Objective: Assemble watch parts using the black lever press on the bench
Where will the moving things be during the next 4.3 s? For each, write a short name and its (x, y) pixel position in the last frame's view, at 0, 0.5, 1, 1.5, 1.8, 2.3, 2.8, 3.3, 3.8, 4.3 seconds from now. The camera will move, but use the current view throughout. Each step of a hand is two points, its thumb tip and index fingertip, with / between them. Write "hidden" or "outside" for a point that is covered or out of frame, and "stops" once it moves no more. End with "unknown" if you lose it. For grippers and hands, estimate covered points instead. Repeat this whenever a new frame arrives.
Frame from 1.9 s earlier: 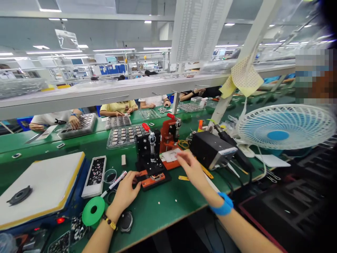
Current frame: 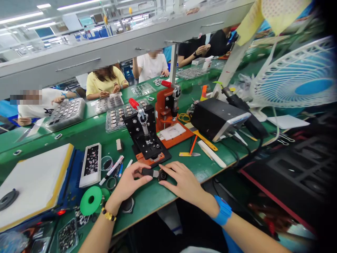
small flat black tool with grey blade: (150, 172) (151, 175) (147, 183) (147, 179) hidden hidden hidden hidden hidden hidden
left hand: (193, 178)/(191, 171) (197, 182)/(194, 174) (193, 183)/(184, 186) (200, 186)/(198, 178) (206, 191)/(202, 178) (199, 188)/(200, 175) (200, 188)/(199, 176) (199, 187)/(200, 175) stops
right hand: (202, 183)/(199, 168) (202, 186)/(199, 171) (205, 183)/(203, 170) (204, 188)/(200, 174) (204, 189)/(200, 176) (210, 187)/(200, 172) (204, 186)/(199, 173) stops

